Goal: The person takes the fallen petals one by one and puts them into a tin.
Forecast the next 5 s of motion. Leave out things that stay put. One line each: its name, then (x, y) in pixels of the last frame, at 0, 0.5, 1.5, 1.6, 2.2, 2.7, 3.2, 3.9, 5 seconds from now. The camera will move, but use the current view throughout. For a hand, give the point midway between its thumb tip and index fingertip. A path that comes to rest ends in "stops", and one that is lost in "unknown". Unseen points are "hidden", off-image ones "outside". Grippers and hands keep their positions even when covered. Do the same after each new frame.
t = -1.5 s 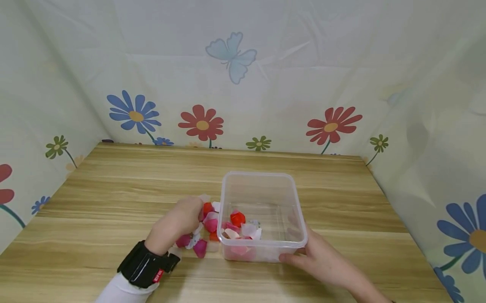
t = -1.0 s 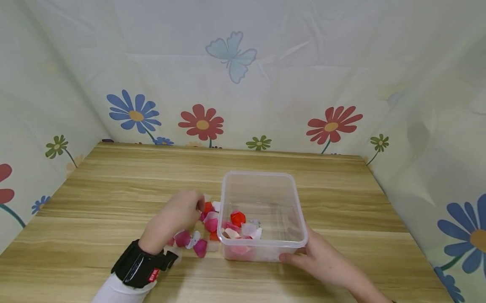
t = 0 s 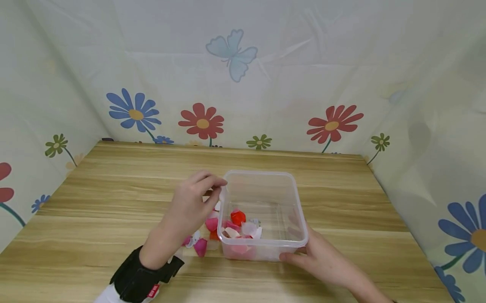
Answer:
small white petal: (222, 194) (234, 203) (242, 229) stops
magenta rose petal: (188, 241) (188, 241) (188, 241) (188, 241) (188, 241) (184, 240) (189, 230) (198, 206) (231, 196)
left hand: (230, 189) (241, 198) (219, 194) (216, 196) (198, 223) (193, 232) (194, 225) (205, 209) (240, 200)

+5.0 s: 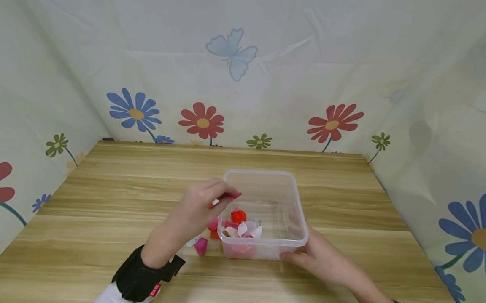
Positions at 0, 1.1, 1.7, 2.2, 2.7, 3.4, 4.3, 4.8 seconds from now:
magenta rose petal: (232, 195) (238, 220) stops
white lobed flower petal: (189, 225) (189, 225) (189, 225) (189, 225) (192, 223) hidden (199, 206) (207, 193)
left hand: (241, 200) (223, 188) (199, 208) (196, 221) (197, 222) (198, 213) (205, 201) (213, 188)

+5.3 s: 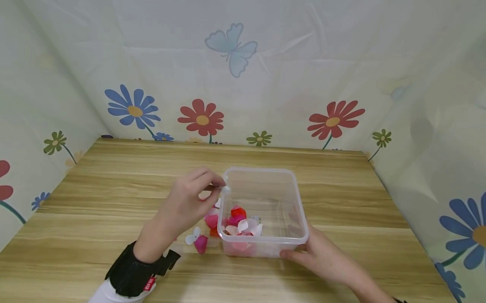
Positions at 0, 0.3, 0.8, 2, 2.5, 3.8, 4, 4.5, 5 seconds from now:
white lobed flower petal: (226, 187) (235, 195) (235, 210) (232, 224) stops
white lobed flower petal: (194, 236) (194, 236) (194, 236) (194, 236) (194, 236) (195, 233) (194, 231) (194, 221) (195, 209)
magenta rose petal: (200, 244) (200, 244) (200, 244) (200, 244) (200, 244) (200, 242) (198, 240) (195, 230) (196, 217)
left hand: (229, 190) (239, 199) (242, 200) (209, 196) (201, 213) (205, 230) (205, 228) (200, 218) (204, 209)

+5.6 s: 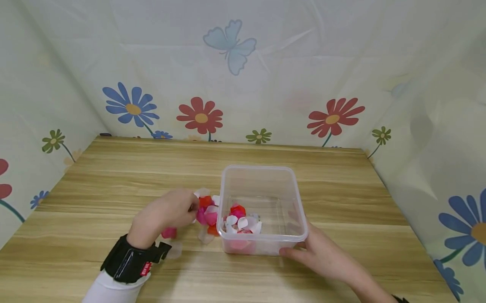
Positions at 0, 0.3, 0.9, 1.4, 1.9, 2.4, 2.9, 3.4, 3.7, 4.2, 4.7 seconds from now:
white lobed flower petal: (195, 206) (196, 205) (197, 206) (213, 177) (231, 189) (236, 220) stops
magenta rose petal: (201, 215) (204, 209) (212, 208) stops
left hand: (200, 214) (203, 212) (202, 209) (219, 188) (236, 197) (237, 198) (218, 184) (209, 193) (189, 211) (177, 223) (178, 223)

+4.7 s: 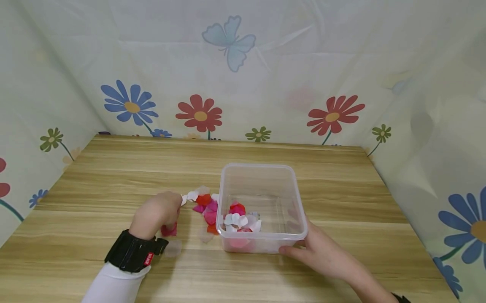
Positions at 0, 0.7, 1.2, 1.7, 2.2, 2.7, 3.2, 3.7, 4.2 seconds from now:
deep pink rose petal: (169, 230) (172, 226) (184, 215) (199, 196) (217, 180) (235, 193) (236, 208) hidden hidden
left hand: (178, 221) (181, 214) (195, 208) (206, 192) (219, 181) (234, 194) (240, 199) (231, 192) (217, 196)

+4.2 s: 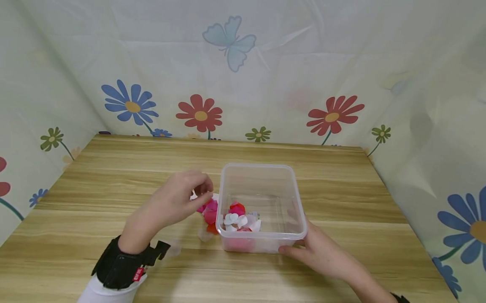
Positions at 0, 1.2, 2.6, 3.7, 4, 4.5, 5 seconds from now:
pale translucent pink petal: (174, 248) (174, 248) (175, 233) (228, 188) (237, 198) (232, 222) (232, 222)
left hand: (217, 195) (188, 232) (193, 216) (235, 187) (244, 195) (245, 197) (225, 178)

